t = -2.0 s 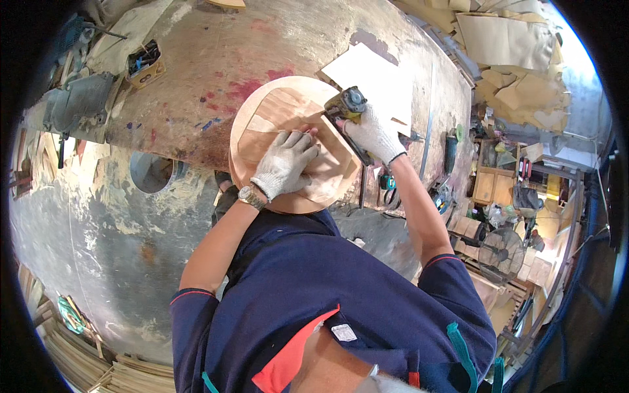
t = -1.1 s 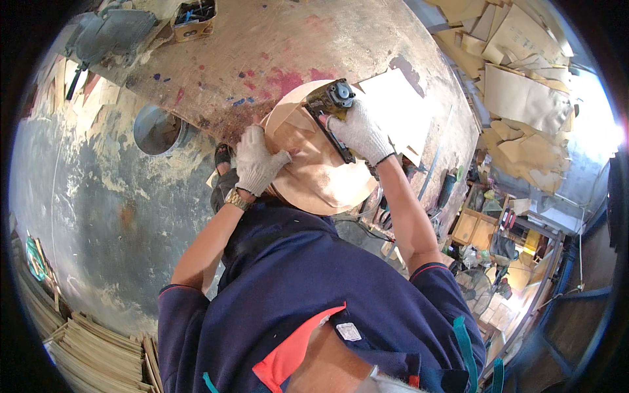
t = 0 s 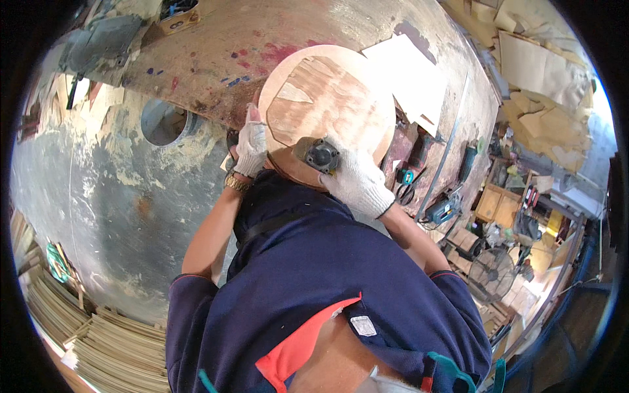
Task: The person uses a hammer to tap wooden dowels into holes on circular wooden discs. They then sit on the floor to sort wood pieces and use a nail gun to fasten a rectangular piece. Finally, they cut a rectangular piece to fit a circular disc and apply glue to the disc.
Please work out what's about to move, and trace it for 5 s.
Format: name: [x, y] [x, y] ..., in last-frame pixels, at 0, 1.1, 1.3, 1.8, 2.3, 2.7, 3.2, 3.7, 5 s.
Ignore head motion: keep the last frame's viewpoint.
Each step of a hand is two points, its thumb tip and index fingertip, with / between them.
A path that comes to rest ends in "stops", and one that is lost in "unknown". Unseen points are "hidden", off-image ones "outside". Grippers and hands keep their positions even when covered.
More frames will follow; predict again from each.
yellow and black nail gun: [319, 157] [378, 167] [372, 153] [342, 138] [350, 163] [356, 178] [357, 180] [352, 191] [353, 195]
left hand: [255, 112]/[258, 99] [331, 194]/[313, 183] [304, 187]/[288, 182] [222, 26]/[212, 34] outside outside outside outside outside
right hand: [321, 171]/[324, 142] [371, 169]/[380, 151] [368, 145]/[372, 138] [333, 129]/[341, 125] [340, 161]/[354, 146] [347, 177]/[361, 162] [350, 181]/[361, 167] [344, 190]/[356, 173] [339, 206]/[345, 187]

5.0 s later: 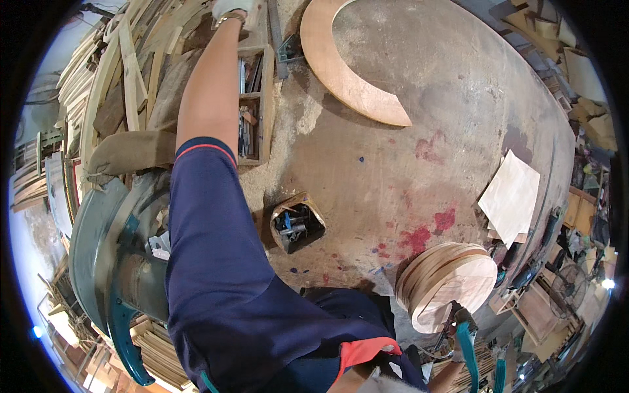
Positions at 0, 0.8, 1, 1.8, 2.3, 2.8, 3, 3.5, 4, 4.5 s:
yellow and black nail gun: [459, 320] [461, 319] [465, 313] [463, 313] [460, 319] [455, 313] [446, 325] [419, 381] [405, 383] [415, 374]
strip of nails: hidden [243, 181] [228, 202] [236, 119] [224, 11] [369, 111] [446, 240] [426, 376] hidden hidden
left hand: outside [248, 175]/[241, 178] [236, 205]/[230, 207] [243, 120]/[230, 126] [224, 16]/[220, 23] [363, 107]/[363, 94] [436, 247]/[441, 236] [423, 375]/[428, 373] [405, 378]/[415, 375] [433, 377]/[438, 364]
right hand: [449, 329]/[455, 314] [454, 322]/[462, 309] [458, 315]/[465, 303] [456, 314]/[465, 301] [451, 322]/[460, 306] [447, 313]/[457, 308] [438, 325]/[451, 319] [421, 385]/[422, 376] [408, 386]/[413, 381] [424, 377]/[423, 369]

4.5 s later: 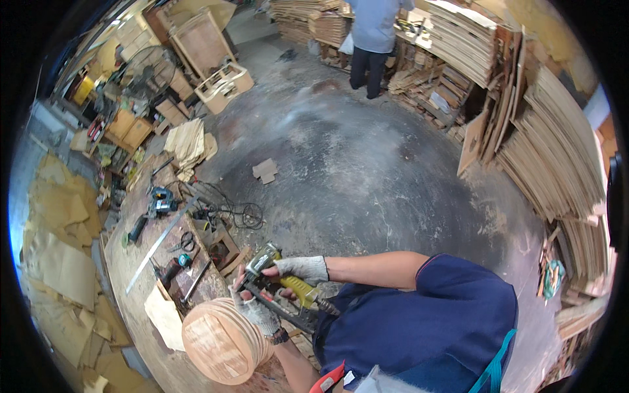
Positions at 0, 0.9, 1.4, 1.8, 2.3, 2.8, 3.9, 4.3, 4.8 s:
yellow and black nail gun: [278, 278] [251, 333] [191, 292] [196, 297] [220, 276] [223, 283] [225, 345] [243, 334] [251, 318]
left hand: [242, 294]/[242, 275] [228, 366]/[223, 366] [227, 338]/[215, 351] [229, 337]/[217, 353] [227, 337]/[216, 351] [234, 365]/[232, 384] [244, 380]/[240, 376] [246, 376]/[244, 370] [251, 379]/[254, 374]
right hand: [265, 269]/[264, 285] [242, 347]/[239, 331] [189, 320]/[179, 315] [195, 315]/[183, 313] [215, 300]/[204, 295] [220, 308]/[207, 304] [227, 365]/[220, 367] [244, 353]/[235, 357] [242, 334]/[231, 341]

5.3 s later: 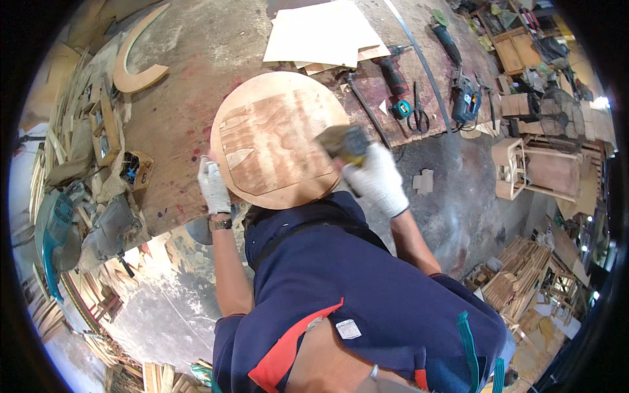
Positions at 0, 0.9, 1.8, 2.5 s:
yellow and black nail gun: [344, 145] [365, 114] [371, 122] [362, 131]
wooden disc with plywood panel: [281, 140] [172, 150] [169, 174] [172, 170]
left hand: [209, 156]/[216, 152] [151, 204]/[156, 199] [168, 217]/[173, 214] [195, 185]/[184, 179]
right hand: [345, 165]/[351, 137] [358, 135]/[365, 118] [362, 147]/[364, 127] [355, 58]/[353, 62]

